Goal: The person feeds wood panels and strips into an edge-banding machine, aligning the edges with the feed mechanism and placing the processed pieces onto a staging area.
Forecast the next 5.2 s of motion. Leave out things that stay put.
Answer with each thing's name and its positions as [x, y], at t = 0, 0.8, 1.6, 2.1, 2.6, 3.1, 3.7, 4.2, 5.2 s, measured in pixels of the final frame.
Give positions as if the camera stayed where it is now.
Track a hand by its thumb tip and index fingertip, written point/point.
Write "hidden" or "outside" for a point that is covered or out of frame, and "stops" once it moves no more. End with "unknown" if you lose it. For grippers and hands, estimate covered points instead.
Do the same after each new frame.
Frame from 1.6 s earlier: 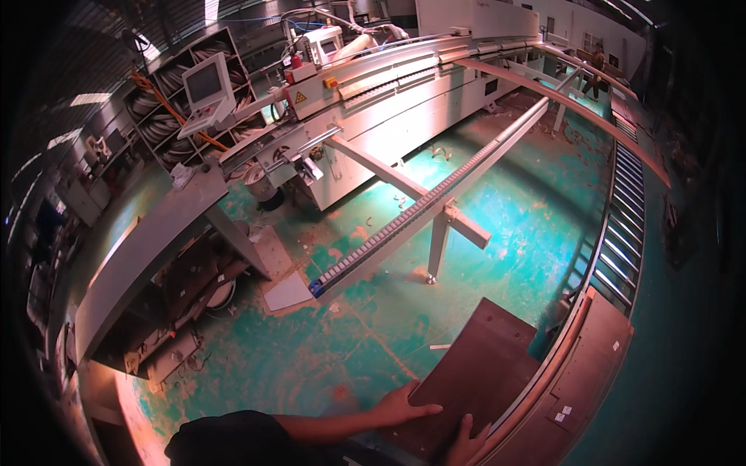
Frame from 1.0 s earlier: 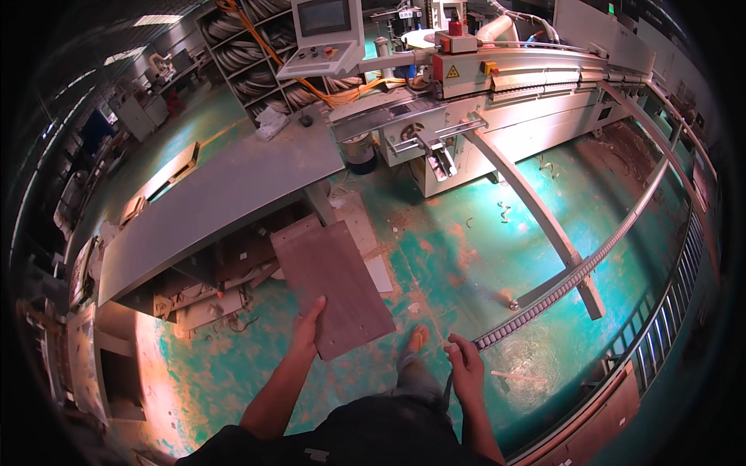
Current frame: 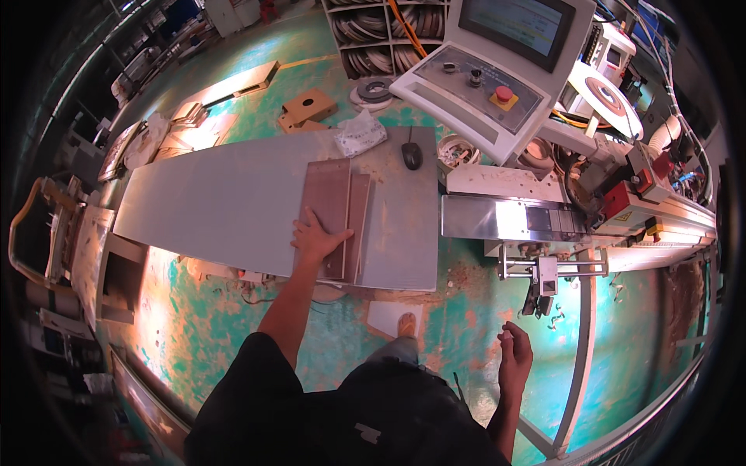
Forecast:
long brown wood panel: [326, 216] [524, 237] [585, 225] [627, 227] [632, 237] [642, 219] stops
medium brown wood panel: [358, 221] [358, 221] [358, 221] [358, 221] [358, 221] [331, 221] [358, 210] [478, 216] [561, 205]
left hand: [347, 234]/[304, 210] [439, 296]/[495, 268] [515, 247]/[503, 260] [559, 251]/[550, 267] [557, 250]/[546, 252] [322, 262]/[324, 272] [324, 243]/[328, 241] [430, 231]/[430, 192] [502, 265]/[502, 255]
right hand: [508, 335]/[508, 327] [501, 276]/[505, 287] [556, 265]/[547, 282] [591, 266]/[582, 280] [623, 262]/[627, 262] [569, 243]/[568, 242] [505, 242]/[512, 222] [521, 286]/[512, 254] [544, 278]/[547, 271]

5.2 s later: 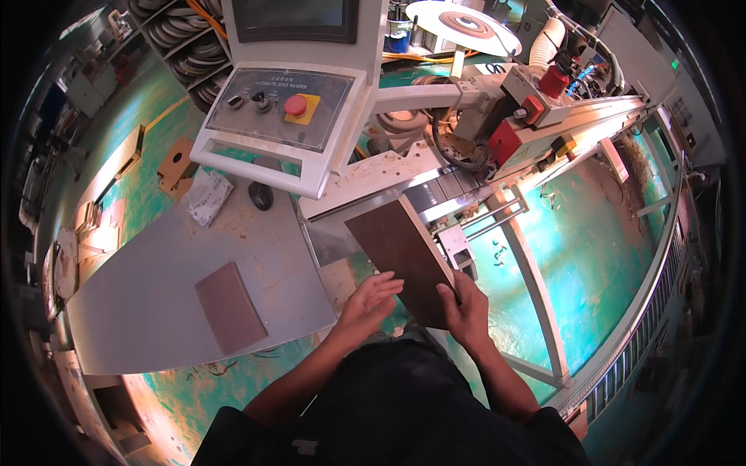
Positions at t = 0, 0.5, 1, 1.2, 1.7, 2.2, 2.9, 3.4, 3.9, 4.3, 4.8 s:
medium brown wood panel: [402, 259] [423, 244] [464, 219] [486, 215] [519, 210] [609, 161] stops
small brown wood panel: [231, 308] [231, 308] [231, 308] [231, 308] [231, 308] [232, 302] [307, 314] [408, 279] [430, 245] [416, 231] [425, 220]
left hand: [390, 294]/[391, 276] [388, 248]/[393, 259] [424, 227]/[423, 245] [448, 217]/[449, 236] [457, 228]/[446, 236] [260, 311]/[213, 310] [272, 319]/[306, 316] [300, 270]/[323, 274] [411, 262]/[413, 256] [397, 248]/[403, 255] [405, 241]/[415, 260]
right hand: [444, 286]/[447, 275] [447, 235]/[446, 248] [476, 215]/[475, 232] [495, 208]/[490, 220] [545, 189]/[549, 185] [491, 219]/[489, 212] [336, 303]/[319, 278] [443, 292]/[444, 277] [459, 269]/[474, 239] [449, 235]/[452, 253] [459, 223]/[460, 239]

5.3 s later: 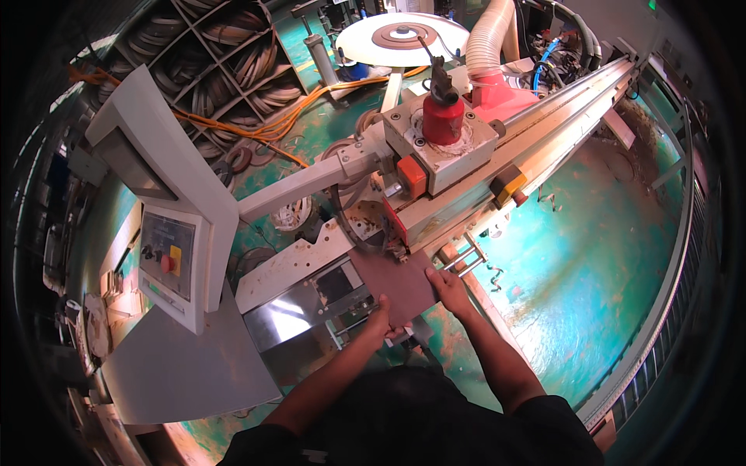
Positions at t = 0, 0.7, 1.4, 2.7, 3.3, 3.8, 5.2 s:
small brown wood panel: [396, 285] [473, 234] hidden hidden hidden hidden hidden
wide brown wood panel: hidden [594, 446] [594, 446] [594, 446] [594, 446] [592, 434] [583, 459]
left hand: [383, 293]/[405, 309] [454, 228]/[467, 246] outside/[492, 450] outside [588, 442]/[589, 436] [604, 419]/[606, 411] [598, 445]/[594, 444]
right hand: [430, 271]/[431, 285] [470, 400]/[471, 400] [357, 461]/[357, 462] outside outside outside outside

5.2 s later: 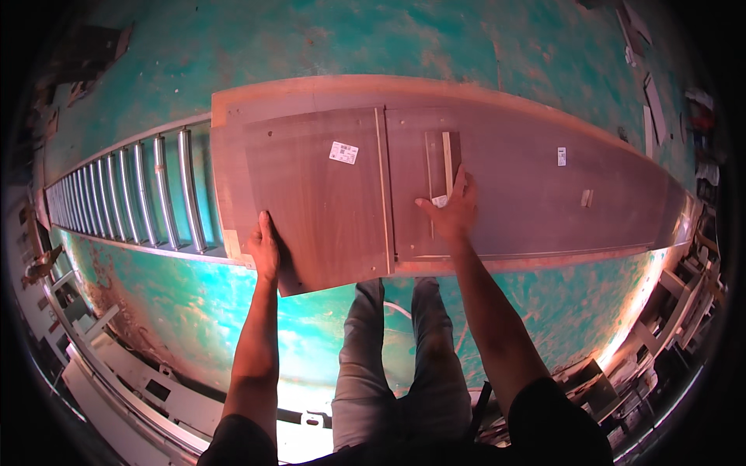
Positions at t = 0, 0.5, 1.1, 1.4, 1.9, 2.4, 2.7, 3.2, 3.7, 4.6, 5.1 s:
wide brown wood panel: [317, 198] [315, 225] [264, 217] [258, 218] [258, 218] [258, 218] [258, 218] [247, 223] [259, 246] [330, 416] outside
bunch of narrow wood strips: [441, 175] [383, 204] [279, 217] stops
labelled brown wood panel: hidden hidden [409, 184] [409, 184] [437, 195] [381, 181] [315, 213] [281, 217] [296, 231] [345, 398] outside
drilled brown wood panel: hidden hidden [352, 190] [351, 189] [368, 184] [357, 177] [350, 178] [316, 172] [314, 188] hidden hidden
left hand: [264, 216]/[277, 227] [262, 241]/[277, 237] [221, 234]/[226, 241] [313, 212]/[304, 205] [355, 197]/[335, 196] [376, 207]/[365, 198] [300, 235]/[300, 219] [248, 233]/[232, 232] [244, 260]/[260, 267] [338, 434]/[362, 427] outside
right hand: [428, 200]/[465, 168] [385, 223]/[395, 213] [290, 242]/[303, 219] [438, 205]/[464, 193] [449, 211]/[468, 207] [392, 228]/[395, 208] [340, 227]/[356, 216] [305, 224]/[331, 220] [303, 239]/[331, 213] [379, 398]/[370, 339] outside

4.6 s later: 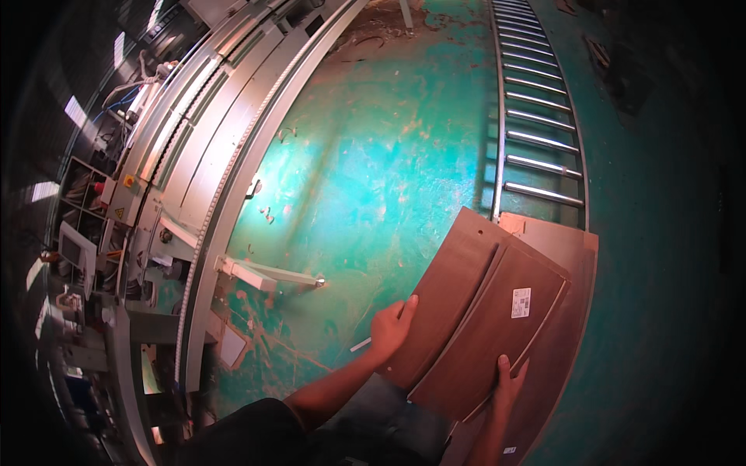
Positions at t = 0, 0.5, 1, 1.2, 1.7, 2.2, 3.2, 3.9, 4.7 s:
wide brown wood panel: [449, 303] [215, 408] [180, 444] [171, 431] [143, 397] [137, 380] [123, 372] stops
labelled brown wood panel: [499, 332] [203, 419] [156, 439] [147, 422] [120, 384] [116, 364] [83, 344] [72, 304] [105, 291]
left hand: [414, 300]/[401, 319] [211, 433]/[229, 441] [183, 451]/[198, 457] [179, 438]/[190, 441] [152, 406]/[158, 404] [146, 389]/[153, 392] [106, 352]/[110, 354] [99, 315]/[97, 312] [126, 302]/[133, 301]
right hand: [503, 357]/[525, 348] [266, 424]/[287, 388] [173, 422]/[183, 411] [160, 407]/[170, 397] [129, 369]/[137, 363] [127, 355]/[132, 347] [110, 340]/[113, 337] [105, 317]/[100, 307] [131, 278]/[138, 284]

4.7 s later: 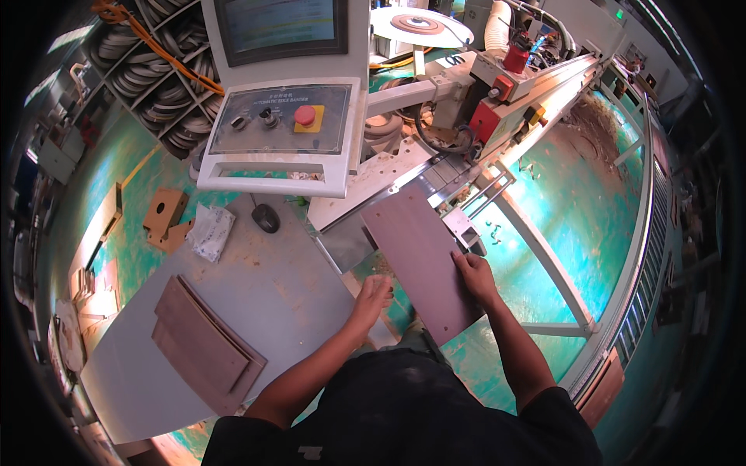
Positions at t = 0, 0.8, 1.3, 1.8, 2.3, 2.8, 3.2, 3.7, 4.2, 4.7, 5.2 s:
labelled brown wood panel: [424, 263] [482, 165] [506, 174] [510, 180] stops
drilled brown wood panel: hidden hidden hidden [194, 331] [201, 336] [223, 333] [353, 313] [422, 254] [420, 241] [450, 222] [492, 205]
left hand: [389, 279]/[386, 274] [444, 219]/[450, 237] [479, 193]/[482, 208] [232, 325]/[216, 337] [200, 362]/[210, 369] [211, 369]/[212, 372] [300, 316]/[288, 304] [392, 263]/[394, 280] [399, 244]/[403, 261] [430, 225]/[433, 246] [467, 198]/[473, 222]
right hand: [458, 254]/[461, 272] [488, 206]/[492, 223] [517, 174]/[521, 183] [476, 211]/[474, 206] [430, 247]/[427, 245] [328, 301]/[315, 292] [367, 301]/[386, 284] [445, 236]/[451, 253] [446, 226]/[448, 243] [473, 206]/[474, 223] [501, 182]/[499, 196]

